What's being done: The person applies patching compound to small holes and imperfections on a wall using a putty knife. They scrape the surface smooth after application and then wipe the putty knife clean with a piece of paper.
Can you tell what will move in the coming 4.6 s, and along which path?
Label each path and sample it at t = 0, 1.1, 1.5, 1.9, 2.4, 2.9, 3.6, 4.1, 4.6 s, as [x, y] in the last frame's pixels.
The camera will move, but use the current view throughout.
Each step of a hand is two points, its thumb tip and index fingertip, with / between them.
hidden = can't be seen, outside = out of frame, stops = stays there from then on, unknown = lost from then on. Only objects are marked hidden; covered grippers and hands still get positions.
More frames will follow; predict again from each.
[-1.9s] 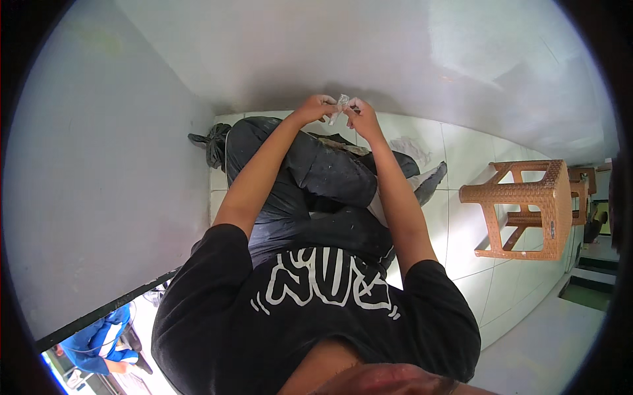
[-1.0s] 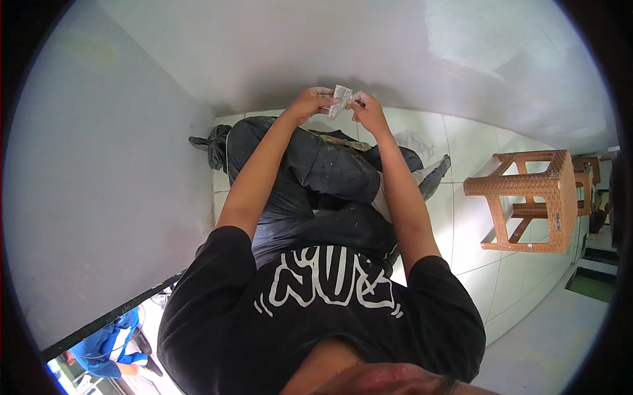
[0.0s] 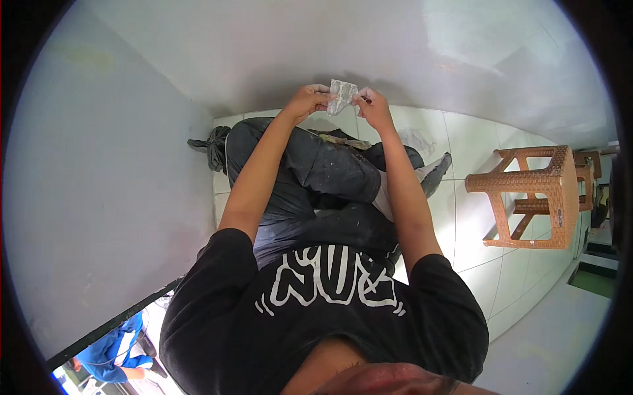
small gray piece of sandpaper: [342, 96] [342, 94] [343, 94] [343, 94] [343, 94] [335, 95] [336, 113] stops
left hand: [335, 95]/[335, 93] [332, 92]/[332, 90] [331, 94]/[330, 88] [331, 94]/[330, 90] [330, 93]/[331, 88] [330, 93]/[332, 88] [333, 109]/[339, 100] [332, 114]/[340, 99] [333, 117]/[330, 113]
right hand: [354, 97]/[356, 99] [359, 95]/[361, 99] [359, 95]/[361, 99] [359, 96]/[361, 99] [358, 96]/[361, 100] [355, 99]/[357, 101] [344, 107]/[344, 100] [343, 115]/[344, 114] [346, 111]/[348, 110]

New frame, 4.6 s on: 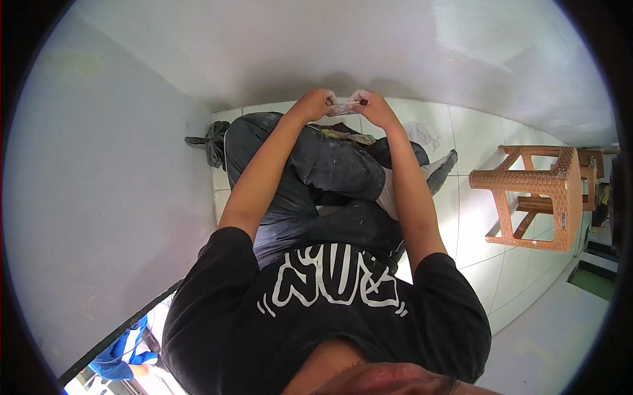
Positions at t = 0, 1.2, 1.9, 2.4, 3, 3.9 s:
right hand: [349, 105]/[350, 103] [348, 102]/[357, 107] [348, 98]/[363, 109] [349, 96]/[367, 110] [350, 104]/[358, 109] [348, 104]/[356, 110]

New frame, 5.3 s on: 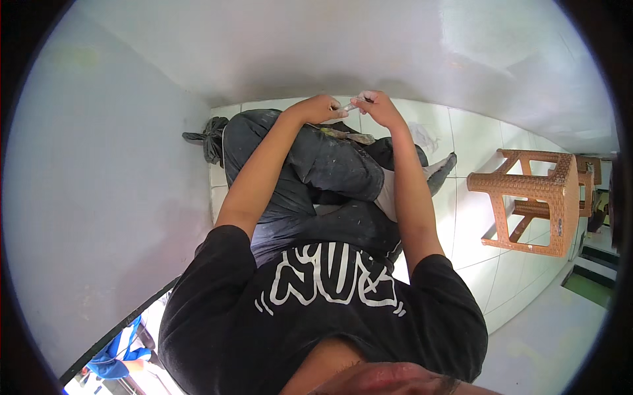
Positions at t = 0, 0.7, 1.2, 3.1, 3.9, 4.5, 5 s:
small gray piece of sandpaper: [348, 108] [349, 103] [352, 102] [378, 67] [432, 72] [441, 75] [415, 65]
left hand: [346, 116]/[335, 117] [345, 116]/[342, 107] [345, 109]/[346, 107] [321, 98]/[314, 88] [329, 117]/[317, 111] [326, 118]/[315, 114] unknown
right hand: [353, 100]/[360, 108] [351, 99]/[364, 110] [356, 92]/[368, 108] [371, 80]/[373, 83] [424, 75]/[418, 75] [430, 74]/[425, 79] [410, 67]/[405, 74]

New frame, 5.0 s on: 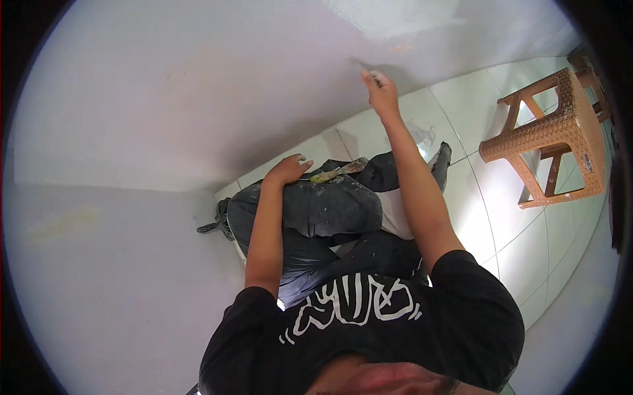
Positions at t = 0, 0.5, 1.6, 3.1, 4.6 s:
small gray piece of sandpaper: [366, 70] [390, 61] [394, 57] [403, 53] [394, 56]
right hand: [362, 75]/[363, 85] [390, 67]/[380, 73] [392, 60]/[393, 79] [399, 59]/[398, 71] [393, 60]/[390, 80]

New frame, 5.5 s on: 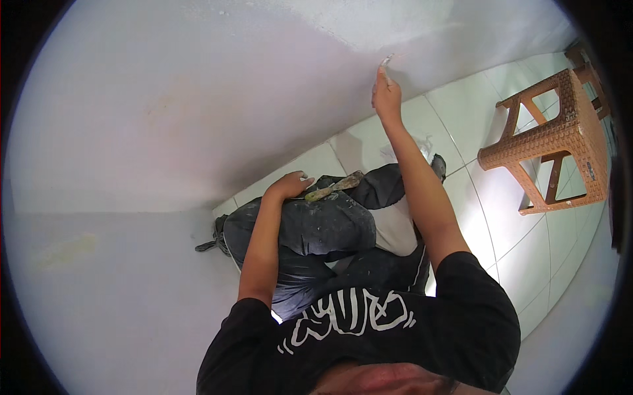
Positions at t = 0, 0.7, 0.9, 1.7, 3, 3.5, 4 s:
small gray piece of sandpaper: [385, 65] [383, 65] [383, 65] [322, 133] [244, 132] [239, 142] [244, 135]
left hand: [314, 180]/[304, 180] [314, 179]/[305, 179] [313, 179]/[304, 180] [315, 169]/[310, 171] [250, 144]/[259, 145] [237, 150]/[254, 165] [245, 145]/[261, 165]
right hand: [379, 69]/[377, 91] [379, 69]/[379, 90] [381, 69]/[379, 91] [329, 134]/[339, 135] [417, 169]/[419, 169] [416, 170]/[419, 173] [421, 169]/[424, 171]

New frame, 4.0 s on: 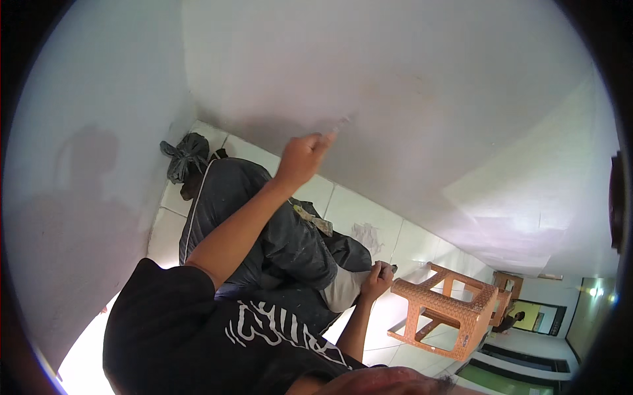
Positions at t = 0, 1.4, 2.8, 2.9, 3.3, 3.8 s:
small gray piece of sandpaper: [335, 129] [322, 135] [322, 139] [326, 133] [324, 126] [313, 134]
left hand: [331, 138]/[310, 158] [322, 135]/[301, 151] [322, 137]/[298, 151] [326, 141]/[300, 153] [323, 133]/[297, 148] [318, 134]/[290, 147]

